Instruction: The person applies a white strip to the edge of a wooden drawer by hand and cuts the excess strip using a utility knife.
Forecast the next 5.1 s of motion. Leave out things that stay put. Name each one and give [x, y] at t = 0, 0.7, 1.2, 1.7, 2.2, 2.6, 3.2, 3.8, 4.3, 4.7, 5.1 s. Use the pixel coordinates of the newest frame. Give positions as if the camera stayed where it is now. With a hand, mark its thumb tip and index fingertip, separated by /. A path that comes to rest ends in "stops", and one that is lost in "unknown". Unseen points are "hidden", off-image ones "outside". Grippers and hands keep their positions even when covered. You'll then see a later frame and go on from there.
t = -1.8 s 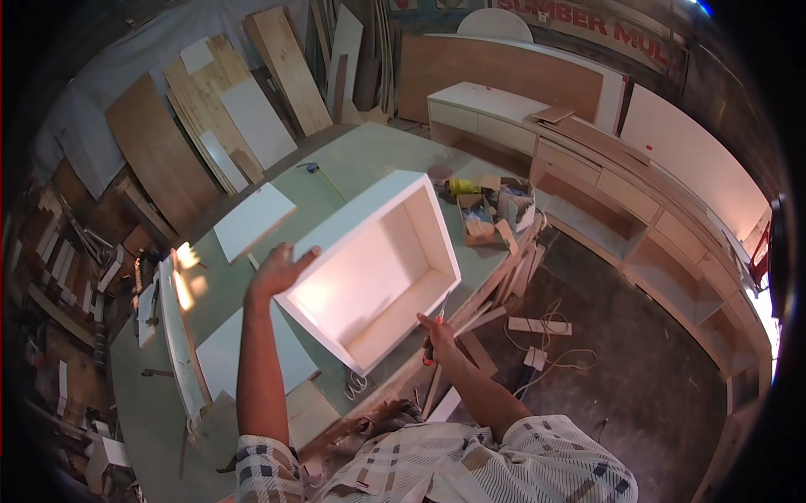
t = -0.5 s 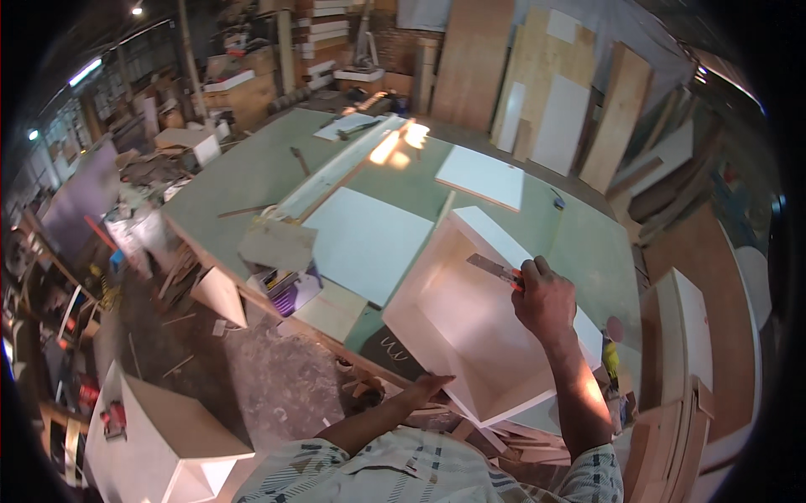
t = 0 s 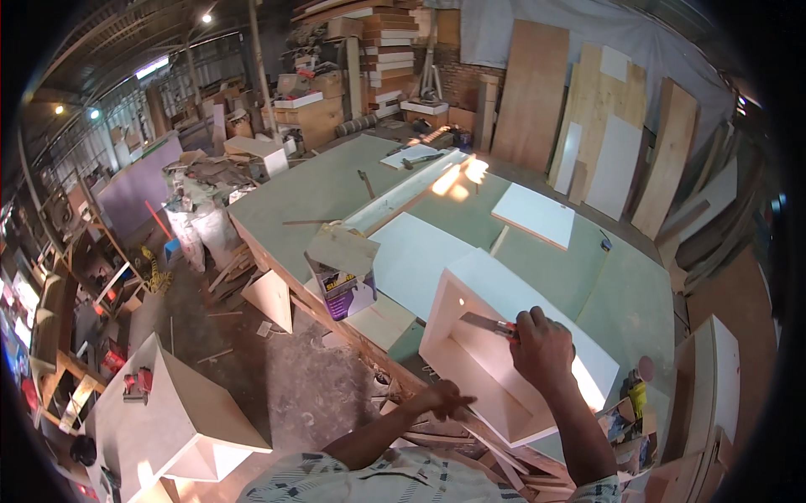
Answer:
white wooden drawer: [510, 346] [532, 357] [528, 353] [524, 351] [526, 351] [530, 344] [527, 342] [524, 338] [519, 334] stops
orange and black utility knife: [504, 329] [632, 385] [604, 442] [592, 443] [594, 434] [612, 464] [579, 412] [573, 409] [574, 403] [505, 372] [497, 362]
left hand: [473, 395]/[456, 404] [538, 333]/[534, 308] [548, 411]/[587, 350] [549, 410]/[590, 349] [547, 402]/[594, 349] [557, 368]/[591, 318] [558, 331]/[561, 291] [561, 335]/[561, 294] [562, 336]/[559, 301] [571, 304]/[567, 297] [533, 294]/[515, 287]
right hand: [514, 333]/[525, 327] [620, 400]/[633, 394] [596, 456]/[610, 438] [579, 460]/[594, 457] [584, 448]/[598, 447] [635, 448]/[623, 441] [606, 388]/[593, 385] [600, 384]/[589, 382] [598, 376]/[586, 376] [536, 341]/[524, 345] [519, 335]/[508, 336]

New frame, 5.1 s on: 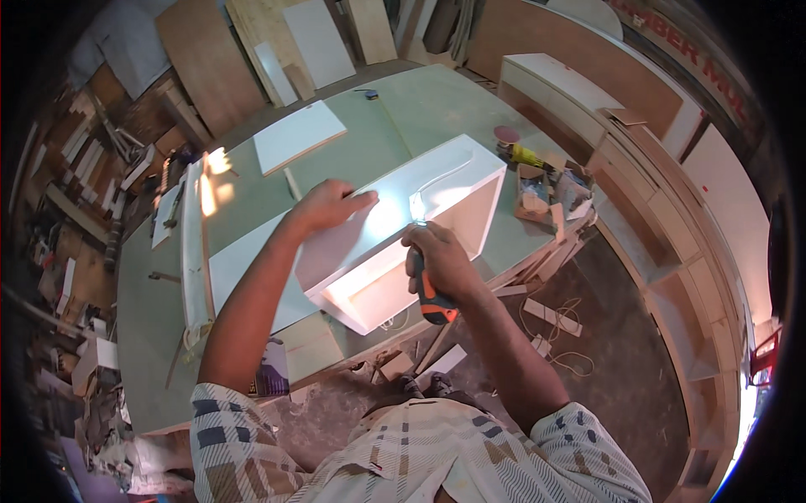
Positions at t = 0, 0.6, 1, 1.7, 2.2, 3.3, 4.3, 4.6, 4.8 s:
white wooden drawer: [401, 230] [392, 232] [393, 236] [382, 253] [388, 252] [379, 253] stops
orange and black utility knife: [426, 267] [356, 313] [326, 337] [396, 394] [343, 333] [342, 307] [339, 318] [342, 313] [344, 313]
left hand: [376, 187]/[354, 201] [367, 201]/[347, 204] [373, 193]/[345, 199] [376, 220]/[363, 201] [382, 232]/[365, 195] [385, 234]/[365, 198] [384, 233]/[367, 188] [382, 234]/[365, 193] [382, 235]/[363, 195]
right hand: [413, 229]/[405, 239] [344, 273]/[343, 282] [314, 304]/[316, 313] [381, 373]/[389, 373] [338, 351]/[360, 339] [344, 321]/[357, 311] [334, 334]/[346, 323] [335, 326]/[353, 323] [336, 323]/[353, 320]

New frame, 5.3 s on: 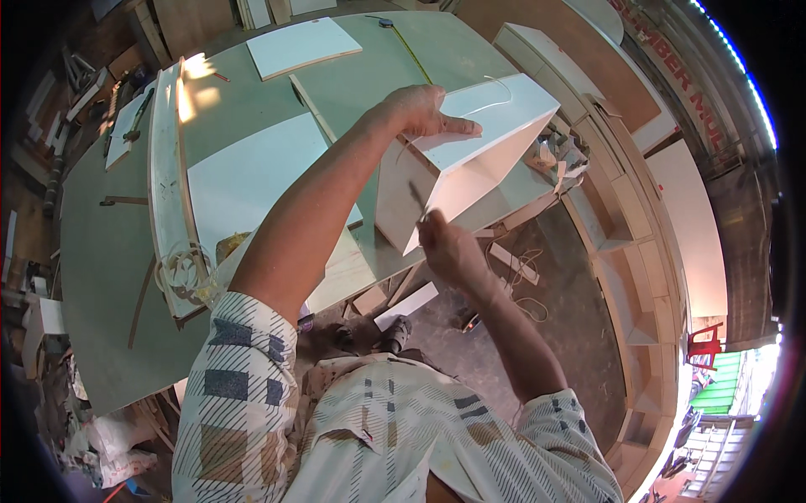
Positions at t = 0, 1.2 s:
orange and black utility knife: [424, 214] [471, 325]
left hand: [473, 135]/[436, 105] [423, 91]/[415, 82]
right hand: [419, 225]/[429, 220] [461, 313]/[465, 309]

